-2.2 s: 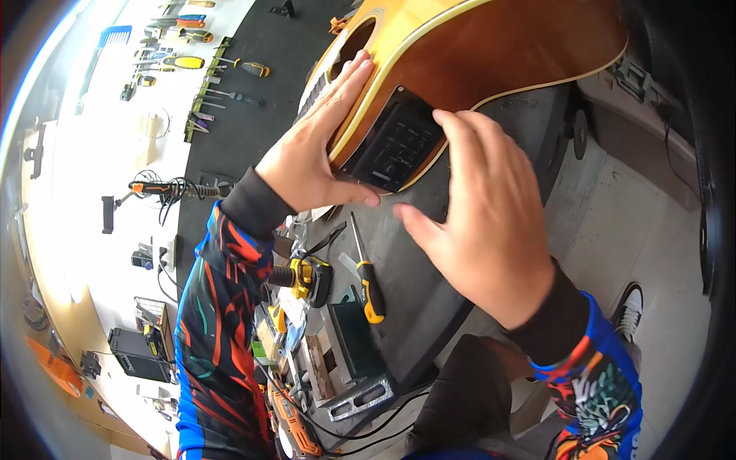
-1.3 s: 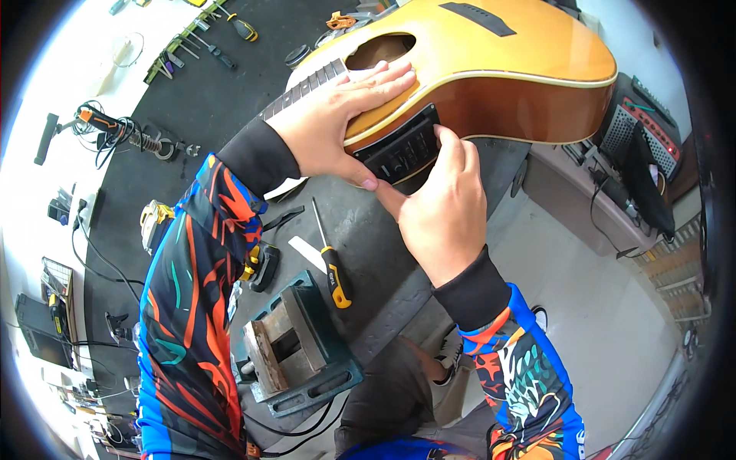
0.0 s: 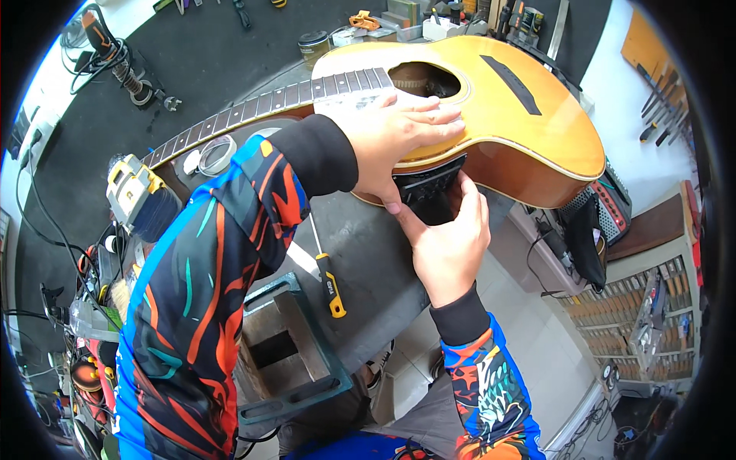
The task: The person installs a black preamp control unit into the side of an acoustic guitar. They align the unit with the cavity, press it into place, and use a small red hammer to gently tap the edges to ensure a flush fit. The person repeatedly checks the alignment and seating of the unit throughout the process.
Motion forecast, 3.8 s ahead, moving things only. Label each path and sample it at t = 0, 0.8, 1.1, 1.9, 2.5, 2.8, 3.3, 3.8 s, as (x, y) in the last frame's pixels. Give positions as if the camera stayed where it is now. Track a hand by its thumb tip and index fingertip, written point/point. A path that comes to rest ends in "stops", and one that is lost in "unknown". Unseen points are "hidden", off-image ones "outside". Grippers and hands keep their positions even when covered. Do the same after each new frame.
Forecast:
acoustic guitar: (483, 121) (489, 125) (493, 127) (484, 133) (461, 109) (462, 93) (456, 87) (457, 65)
black preamp control unit: (430, 186) (418, 181) (413, 176) (403, 177) hidden hidden hidden (439, 162)
left hand: (390, 200)/(462, 127) (378, 201)/(460, 123) (369, 197)/(445, 112) (365, 206)/(431, 111) (357, 233)/(420, 155) (387, 225)/(425, 162) (408, 234)/(384, 159) (431, 194)/(344, 162)
right hand: (392, 206)/(458, 172) (388, 204)/(451, 168) (408, 225)/(451, 179) (401, 249)/(417, 210) (445, 247)/(460, 143) (436, 207)/(408, 117) (454, 204)/(405, 119) (472, 157)/(398, 86)

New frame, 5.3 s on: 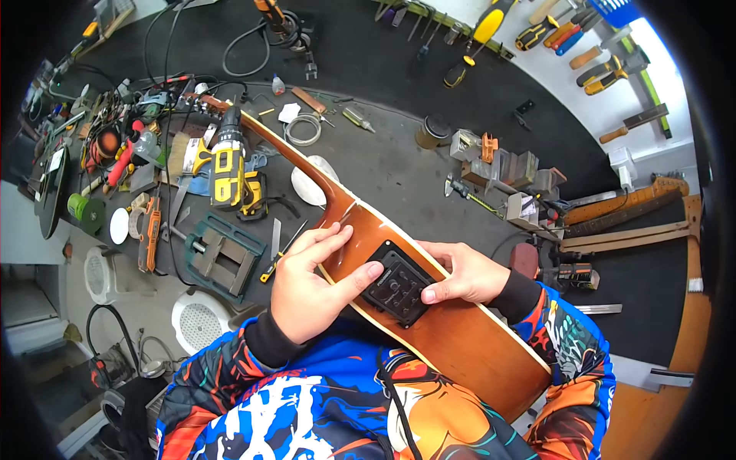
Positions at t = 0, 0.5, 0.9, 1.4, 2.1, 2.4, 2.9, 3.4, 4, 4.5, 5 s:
acoustic guitar: (449, 328) (453, 312) (467, 311) (479, 305) (482, 293) stops
black preamp control unit: (397, 284) (396, 279) (410, 266) (420, 256) stops
left hand: (371, 269)/(350, 230) (378, 322)/(375, 213) (380, 304)/(405, 225) (382, 288)/(409, 212) (380, 291)/(410, 209) (381, 292)/(411, 217) (379, 285)/(407, 213) (372, 289)/(399, 215) (374, 286)/(398, 213) (374, 281)/(399, 208) (384, 281)/(409, 209)
right hand: (419, 298)/(400, 252) (433, 297)/(408, 240) (450, 308)/(412, 225) (444, 293)/(426, 203) (449, 287)/(434, 201) (451, 291)/(429, 216) (451, 288)/(434, 208) (447, 282)/(436, 199) (447, 273)/(435, 203) stops

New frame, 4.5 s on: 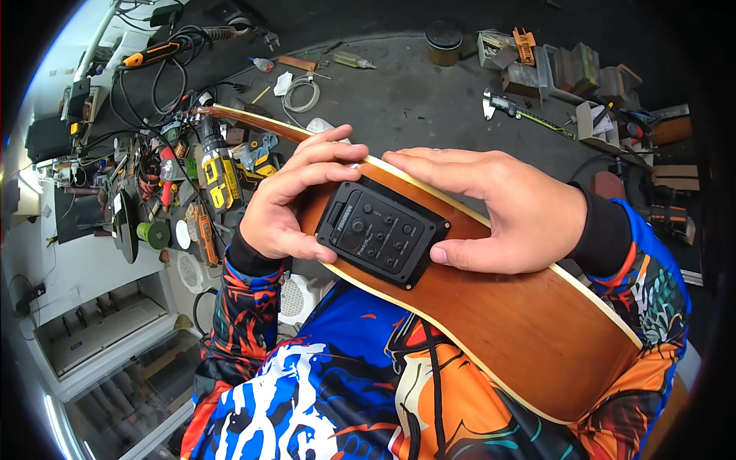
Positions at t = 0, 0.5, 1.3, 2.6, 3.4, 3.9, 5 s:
acoustic guitar: (477, 290) (471, 292) (472, 285) (449, 285) (449, 273) (463, 285) (428, 278)
black preamp control unit: (381, 232) (382, 234) (375, 231) (353, 232) (362, 231) (381, 235) (389, 238)
left hand: (330, 275)/(355, 174) (338, 276)/(365, 174) (313, 291)/(351, 172) (285, 267)/(316, 169) (293, 279)/(334, 173) (326, 279)/(358, 181) (350, 294)/(382, 187)
right hand: (442, 250)/(384, 157) (443, 254)/(391, 161) (431, 238)/(390, 173) (412, 229)/(394, 192) (426, 234)/(379, 166) (442, 252)/(389, 163) (440, 282)/(411, 161)

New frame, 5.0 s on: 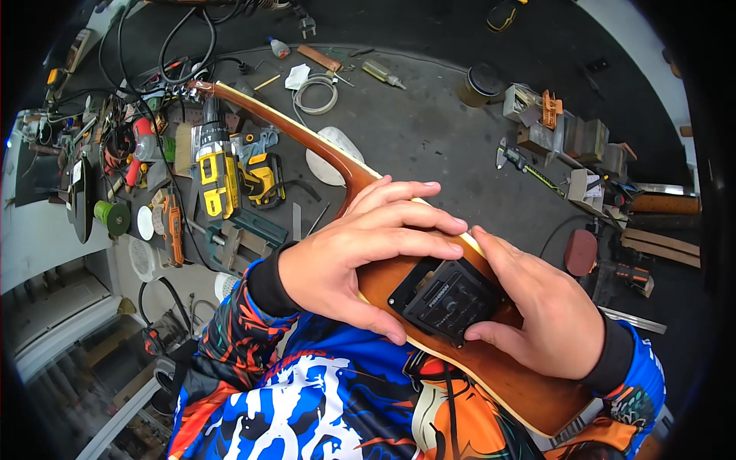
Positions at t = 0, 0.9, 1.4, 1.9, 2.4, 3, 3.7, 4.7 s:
acoustic guitar: (483, 339) (489, 344) (487, 336) (449, 310) (438, 307) (413, 306) (426, 298) (479, 315)
black preamp control unit: (446, 299) (447, 296) (446, 294) (463, 285) (482, 281) (441, 282) (461, 267) (438, 295)
left hand: (400, 347)/(453, 252) (411, 326)/(453, 264) (399, 333)/(450, 258) (427, 297)/(473, 237) (449, 277)/(487, 221) (370, 314)/(443, 244) (427, 274)/(468, 216) (395, 335)/(452, 253)
right hand: (476, 336)/(479, 230) (473, 331)/(476, 231) (463, 337)/(472, 224) (471, 319)/(490, 236) (498, 313)/(512, 237) (459, 304)/(490, 205) (467, 312)/(477, 235) (453, 338)/(464, 280)

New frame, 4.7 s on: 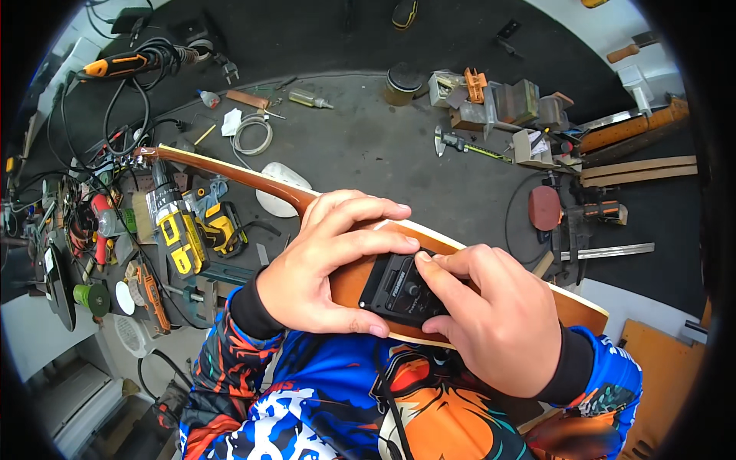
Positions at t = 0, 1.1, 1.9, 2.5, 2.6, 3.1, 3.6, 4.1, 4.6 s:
acoustic guitar: (454, 293) (454, 283) (477, 303) (456, 300) (456, 301) (444, 300) (441, 282) stops
black preamp control unit: (409, 287) (410, 296) (379, 292) (397, 286) (398, 286) (404, 290) stops
left hand: (382, 338)/(409, 245) (378, 327)/(409, 260) (346, 327)/(349, 249) (345, 323)/(357, 240) (344, 322)/(358, 239) (362, 321)/(391, 254) (375, 319)/(412, 251) (384, 321)/(403, 248) (384, 320)/(410, 253)
right hand: (438, 323)/(427, 266) (445, 329)/(437, 273) (514, 303)/(511, 256) (453, 320)/(467, 303) (451, 319)/(464, 300) (453, 323)/(468, 304) (450, 323)/(442, 304) (441, 329)/(404, 309) (436, 338)/(399, 307)

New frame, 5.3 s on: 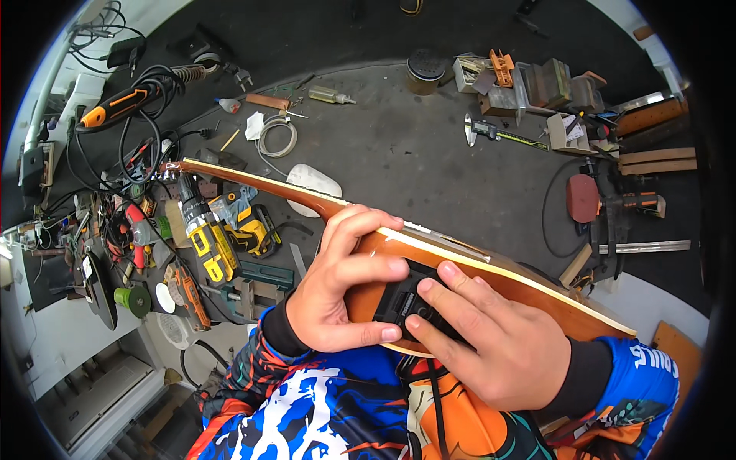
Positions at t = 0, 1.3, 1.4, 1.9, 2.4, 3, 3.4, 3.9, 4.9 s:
acoustic guitar: (466, 297) (464, 293) (463, 290) (453, 297) (456, 301) (452, 301) (453, 295) (483, 308) (485, 309)
left hand: (399, 335)/(407, 267) (391, 319)/(397, 259) (393, 313)/(394, 232) (397, 309)/(403, 224) (396, 306)/(403, 224) (399, 332)/(421, 263) (401, 322)/(418, 253) (385, 320)/(407, 253) (376, 332)/(397, 260)
right hand: (451, 351)/(417, 320) (446, 349)/(423, 316) (444, 347)/(422, 313) (448, 349)/(415, 312) (444, 352)/(407, 315) (424, 333)/(419, 295) (424, 325)/(418, 283) (474, 337)/(480, 289) (476, 329)/(488, 283)

